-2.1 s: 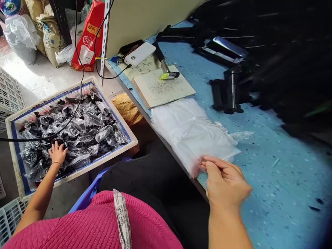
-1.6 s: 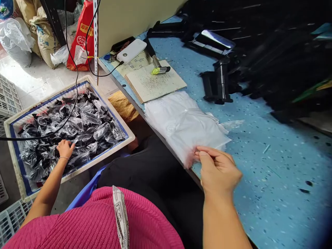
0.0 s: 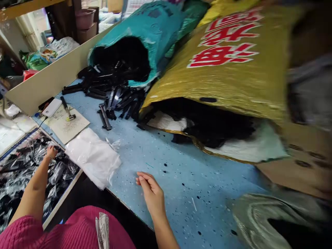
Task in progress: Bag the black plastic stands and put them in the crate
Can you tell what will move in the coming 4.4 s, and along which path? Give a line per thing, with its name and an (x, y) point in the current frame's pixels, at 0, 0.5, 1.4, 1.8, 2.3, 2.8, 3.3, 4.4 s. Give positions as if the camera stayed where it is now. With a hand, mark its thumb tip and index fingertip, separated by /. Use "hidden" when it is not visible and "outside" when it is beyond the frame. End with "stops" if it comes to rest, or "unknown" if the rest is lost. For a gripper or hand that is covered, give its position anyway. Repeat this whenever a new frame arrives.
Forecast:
pair of black plastic stands: hidden hidden (187, 138) (160, 171) (143, 174) (130, 176) (134, 177) (158, 195)
pair of black plastic stands: hidden hidden (152, 172) (152, 172) (152, 172) (152, 172) (160, 172) hidden
right hand: (140, 176)/(136, 174) (214, 118)/(212, 114) (177, 147)/(187, 140) unknown

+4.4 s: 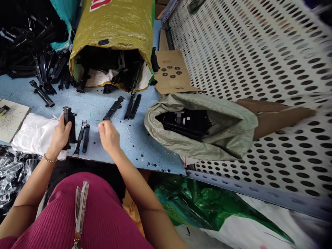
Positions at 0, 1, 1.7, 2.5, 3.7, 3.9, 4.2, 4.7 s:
pair of black plastic stands: hidden hidden hidden hidden (109, 89) (109, 88) (108, 93) (88, 140)
pair of black plastic stands: hidden (86, 134) (101, 141) stops
pair of black plastic stands: (132, 106) (132, 106) (132, 104) (89, 138) (114, 141) stops
right hand: (96, 126)/(98, 127) (94, 129)/(98, 135) (131, 112)/(137, 103) (94, 127)/(97, 132) (117, 115)/(117, 115) (109, 88)/(112, 92) (110, 95)/(113, 100) (99, 128)/(99, 124)

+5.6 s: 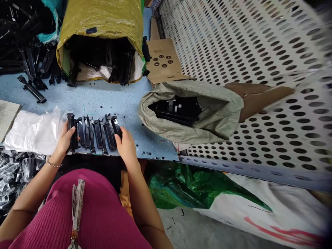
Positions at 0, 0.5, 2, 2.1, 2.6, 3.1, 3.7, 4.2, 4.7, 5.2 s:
pair of black plastic stands: (72, 132) (81, 128) (65, 123) (72, 122) (71, 150) (54, 143) hidden hidden hidden hidden
clear plastic bag: hidden hidden (56, 130) (58, 131) (57, 132) (55, 138) (17, 194) hidden hidden hidden
clear plastic bag: hidden hidden hidden hidden hidden hidden (55, 130) (57, 130) (49, 130) (62, 128)
left hand: (73, 126)/(70, 120) (62, 135)/(60, 122) (65, 133)/(61, 135) (59, 134)/(57, 135) (58, 139)/(60, 125) (57, 163)/(65, 149) (26, 195)/(21, 202) (41, 173)/(41, 175) (45, 132)/(41, 124) (54, 136)/(60, 134)
right hand: (119, 133)/(120, 126) (81, 148)/(83, 136) (75, 133)/(74, 134) (79, 132)/(78, 133) (86, 154)/(76, 164) (69, 146)/(64, 153) (71, 130)/(71, 123) (69, 121)/(69, 122) (71, 126)/(70, 123) (72, 121)/(67, 125)

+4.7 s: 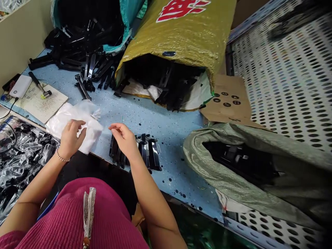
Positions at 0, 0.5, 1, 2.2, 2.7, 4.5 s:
pair of black plastic stands: (115, 149) hidden hidden (132, 125) (127, 164) hidden
pair of black plastic stands: (134, 150) (134, 150) (134, 150) (134, 150) (134, 150) (125, 146)
clear plastic bag: (86, 124) (102, 128) (105, 145) (88, 134) (114, 141) (44, 153)
left hand: (83, 125)/(84, 117) (92, 133)/(97, 132) (108, 143)/(105, 141) (89, 140)/(93, 136) (106, 147)/(121, 140) (47, 155)/(45, 156)
right hand: (112, 129)/(110, 126) (120, 126)/(107, 127) (108, 132)/(109, 132) (139, 133)/(135, 130) (126, 169)/(120, 170) (124, 153)/(130, 149)

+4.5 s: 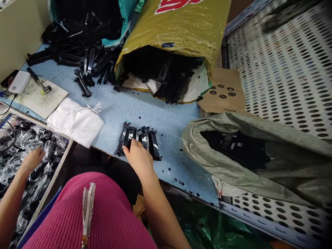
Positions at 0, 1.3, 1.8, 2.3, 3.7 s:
pair of black plastic stands: (127, 139) (101, 136) hidden hidden hidden
pair of black plastic stands: (143, 139) (143, 139) (143, 139) (139, 146) (98, 136)
clear plastic bag: (80, 123) (91, 127) (26, 171) (21, 174) hidden
clear plastic bag: hidden hidden hidden (80, 124) (93, 132)
left hand: (49, 151)/(47, 153) (87, 144)/(100, 133) (33, 172)/(28, 177) (33, 168)/(28, 169) (95, 157)/(113, 150)
right hand: (125, 146)/(131, 142) (99, 143)/(95, 148) (128, 149)/(126, 141) (140, 154)/(145, 152) (98, 145)/(96, 146)

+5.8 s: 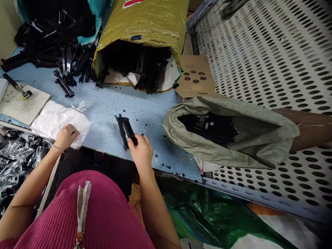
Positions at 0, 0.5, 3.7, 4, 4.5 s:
pair of black plastic stands: (126, 131) (90, 126) hidden hidden hidden
left hand: (79, 132)/(77, 136) (77, 134)/(77, 135) (63, 150)/(65, 150) (117, 79)/(118, 68) unknown
right hand: (130, 139)/(131, 136) (92, 135)/(90, 137) (116, 86)/(118, 82) unknown

